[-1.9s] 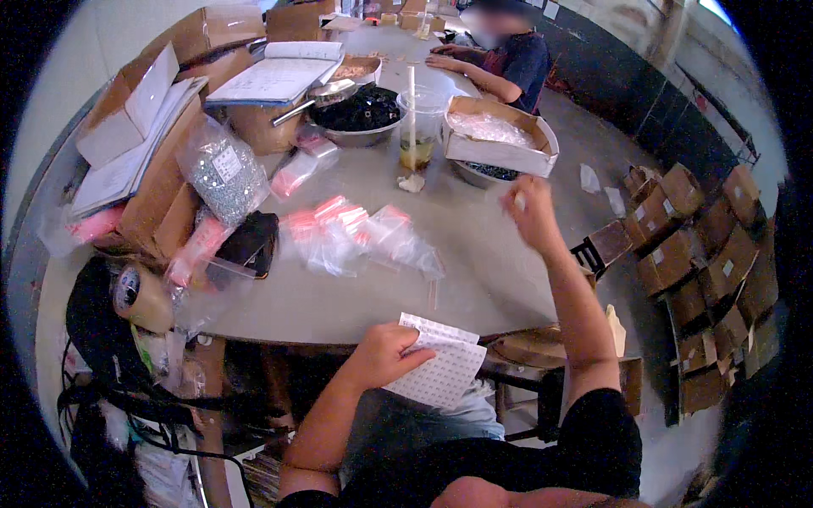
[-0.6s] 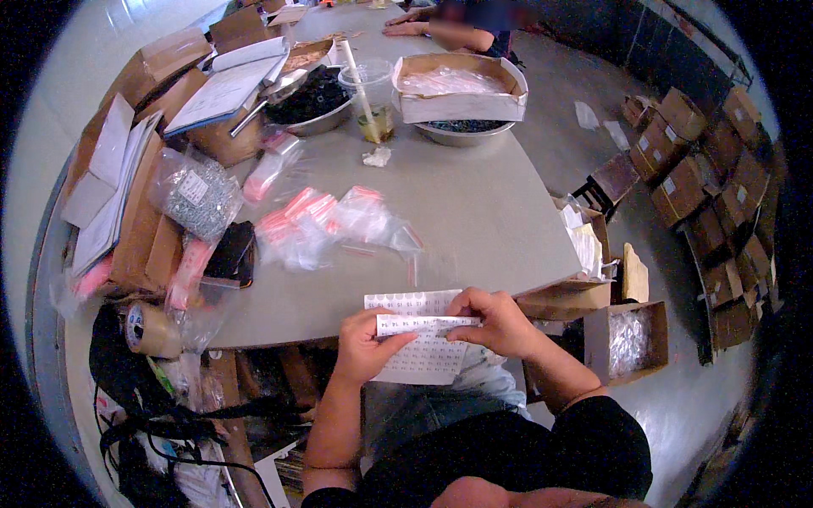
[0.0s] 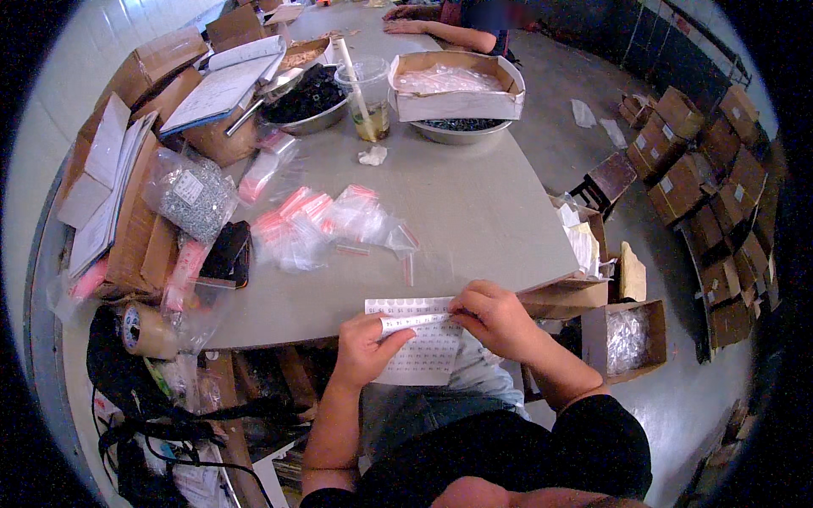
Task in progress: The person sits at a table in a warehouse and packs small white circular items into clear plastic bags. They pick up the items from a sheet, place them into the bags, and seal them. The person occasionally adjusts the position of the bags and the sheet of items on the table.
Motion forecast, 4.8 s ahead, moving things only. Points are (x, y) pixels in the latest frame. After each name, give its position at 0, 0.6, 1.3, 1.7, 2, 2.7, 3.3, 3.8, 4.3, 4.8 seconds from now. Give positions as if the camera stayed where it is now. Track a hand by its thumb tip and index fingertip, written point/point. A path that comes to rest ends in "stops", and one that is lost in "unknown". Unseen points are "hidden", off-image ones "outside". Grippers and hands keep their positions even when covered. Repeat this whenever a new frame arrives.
small clear zip bag: hidden hidden (405, 238) (403, 231) (436, 229) stops
left hand: (411, 334)/(406, 325) (413, 332)/(407, 321) (419, 332)/(402, 329) (421, 332)/(404, 328) (422, 332)/(411, 321) (413, 330)/(407, 316) (409, 346)/(404, 334) (409, 344)/(408, 331) (415, 369)/(421, 357) (405, 360)/(405, 350)
right hand: (457, 319)/(457, 310) (461, 322)/(461, 313) (441, 255)/(433, 241) (412, 232)/(409, 218) (427, 214)/(428, 206) (431, 282)/(425, 263) (444, 310)/(452, 303) (445, 321)/(437, 292) (446, 327)/(440, 312) (443, 320)/(437, 309)

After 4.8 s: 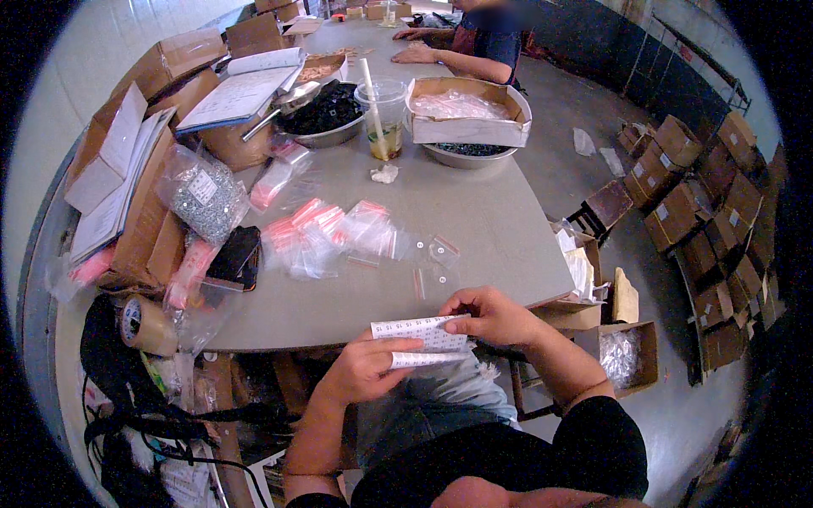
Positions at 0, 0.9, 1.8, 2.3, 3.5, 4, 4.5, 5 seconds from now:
white sticker sheet: (422, 345) (418, 328) (417, 337) stops
small clear zip bag: (441, 251) (441, 251) (441, 251) (441, 251) (441, 251) (441, 251) (481, 271) (465, 276)
small clear zip bag: (414, 246) (414, 246) (414, 246) (414, 246) (416, 241) (450, 211) (480, 268) (464, 276)
left hand: (408, 369)/(409, 360) (408, 350)/(411, 337) stops
right hand: (446, 332)/(441, 322) (449, 316)/(448, 308) (455, 242)/(455, 226) (450, 243)/(449, 235) (421, 241)/(434, 231) (453, 208)/(460, 201) (480, 277)/(474, 255) (471, 275)/(470, 264)

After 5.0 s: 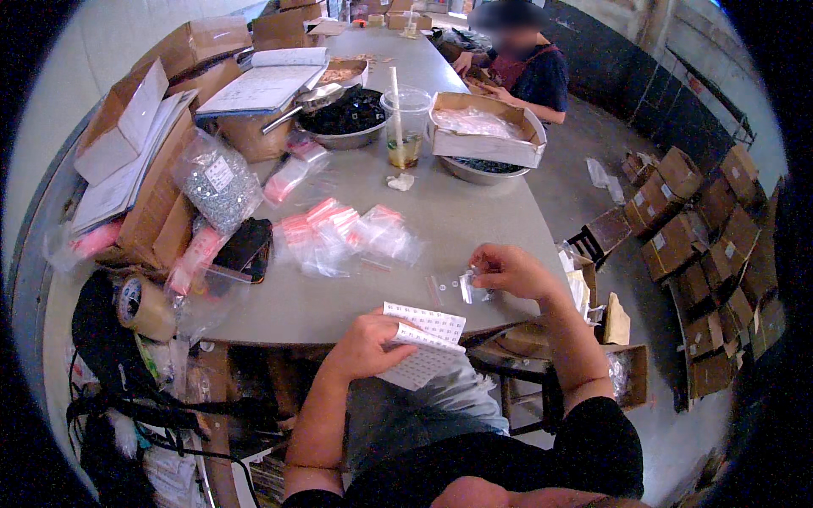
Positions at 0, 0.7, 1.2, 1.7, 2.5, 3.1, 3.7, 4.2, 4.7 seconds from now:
small clear zip bag: (448, 286) (499, 113) hidden hidden hidden hidden hidden hidden hidden
small clear zip bag: (474, 286) (499, 113) hidden hidden hidden hidden hidden hidden hidden
small clear zip bag: (474, 286) (499, 113) hidden hidden hidden hidden hidden hidden hidden
small clear zip bag: hidden hidden hidden hidden (443, 240) (435, 236) (425, 242) (460, 225) (463, 225)
left hand: (414, 350)/(417, 336) (410, 337)/(413, 324) (403, 323)/(403, 312) stops
right hand: (478, 286)/(478, 275) (502, 114)/(512, 106) (426, 313)/(419, 300) (431, 316)/(431, 307) (457, 241)/(466, 216) (438, 237)/(443, 220) (421, 237)/(423, 231) (474, 228)/(464, 210) (444, 234)/(446, 223)

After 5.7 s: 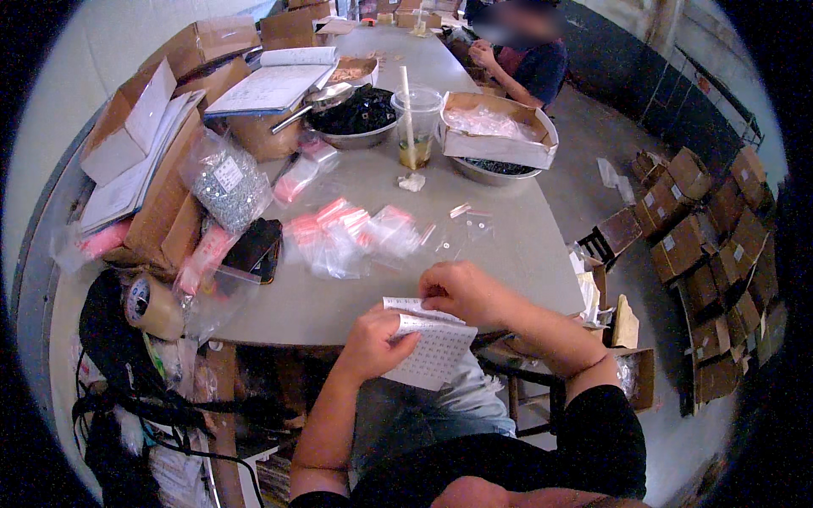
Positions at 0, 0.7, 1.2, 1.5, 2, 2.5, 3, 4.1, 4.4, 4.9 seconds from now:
white sticker sheet: (428, 344) (427, 343) (427, 344) (427, 342) (429, 343) (429, 342) (427, 341) (430, 359) stops
pile of red-striped zip bags: (352, 237) (352, 237) (352, 237) (352, 237) (352, 237) (352, 237) (352, 237) (372, 251) (375, 249) (328, 233)
small clear zip bag: (479, 229) (477, 221) (462, 211) (451, 226) (466, 221) (451, 220) (447, 170) hidden hidden hidden
small clear zip bag: (438, 241) (438, 241) (438, 241) (438, 241) (446, 234) (452, 220) (447, 170) hidden hidden hidden
left hand: (417, 337)/(416, 324) (416, 332)/(419, 318) (416, 332)/(417, 319) (419, 333)/(419, 319) (419, 332)/(418, 321) (418, 333)/(414, 322) (419, 333)/(411, 325) (416, 360)/(415, 350) stops
right hand: (430, 306)/(428, 297) (477, 222)/(479, 209) (462, 216)/(463, 203) (444, 234)/(449, 228) (463, 235)/(474, 210) (465, 209)/(466, 196) (449, 180)/(446, 152) (446, 307)/(450, 256) (438, 290)/(444, 234) (328, 275)/(329, 234)

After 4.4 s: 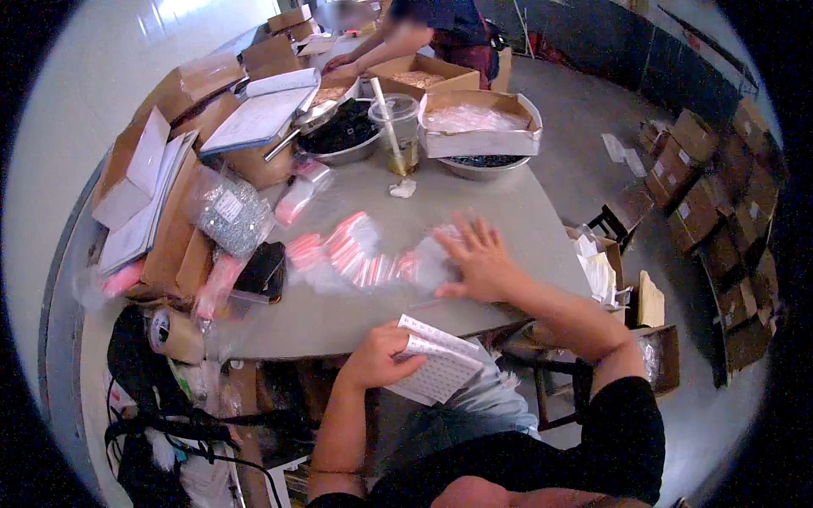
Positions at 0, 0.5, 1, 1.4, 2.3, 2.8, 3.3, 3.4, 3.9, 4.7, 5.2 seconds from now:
white sticker sheet: (436, 361) (434, 363) (438, 353) (434, 355) (434, 347) (427, 350) (447, 352) (447, 348) (437, 351) (440, 347) (441, 345)
pile of red-striped zip bags: (371, 259) (326, 249) (341, 256) stops
small clear zip bag: hidden hidden hidden (465, 266) (468, 261) (492, 278) stops
left hand: (422, 361)/(426, 347) (416, 361)/(421, 349) (422, 354)/(427, 340) (424, 356)/(427, 343) (435, 335)/(426, 326) (434, 342)/(422, 331) (439, 349)/(429, 342) (439, 348)/(429, 341) (430, 342)/(424, 334) (433, 338)/(412, 339) (434, 339)/(415, 338)
right hand: (437, 292)/(438, 236) (331, 288)/(328, 250) (435, 291)/(428, 254) (413, 326)/(412, 315) (475, 266)/(473, 249) (462, 261)/(464, 251) (455, 246)/(469, 241) (461, 244)/(474, 233) (437, 332)/(436, 320) (490, 269)/(489, 253) (471, 255)/(476, 245)

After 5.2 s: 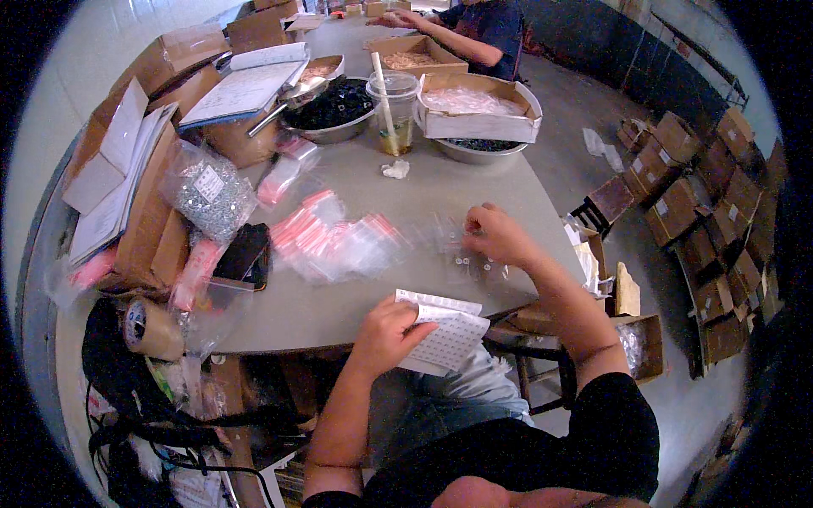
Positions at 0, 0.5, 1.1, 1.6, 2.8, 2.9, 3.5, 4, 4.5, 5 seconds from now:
small clear zip bag: (489, 267) (489, 267) (489, 267) (491, 260) (469, 186) (474, 108) hidden hidden hidden hidden
small clear zip bag: (459, 265) (459, 265) (459, 265) (459, 265) (469, 186) (474, 109) hidden hidden hidden hidden
small clear zip bag: (462, 234) (466, 232) (481, 215) (492, 257) (469, 186) (474, 109) hidden hidden hidden hidden
left hand: (433, 327)/(413, 326) (434, 326)/(413, 326) (431, 323)/(412, 323) (429, 323)/(410, 324) (432, 326)/(412, 326) (431, 325)/(410, 324) (422, 318)/(419, 308) (426, 321)/(420, 313) (428, 326)/(419, 321) (433, 328)/(420, 325)
right hand: (465, 240)/(470, 230) (467, 234)/(470, 220) (480, 204)/(486, 197) (497, 250)/(496, 237) (467, 182)/(464, 168) (478, 120)/(480, 103) (429, 288)/(423, 273) (422, 306)/(422, 294) (420, 303)/(418, 290) (435, 247)/(434, 234)

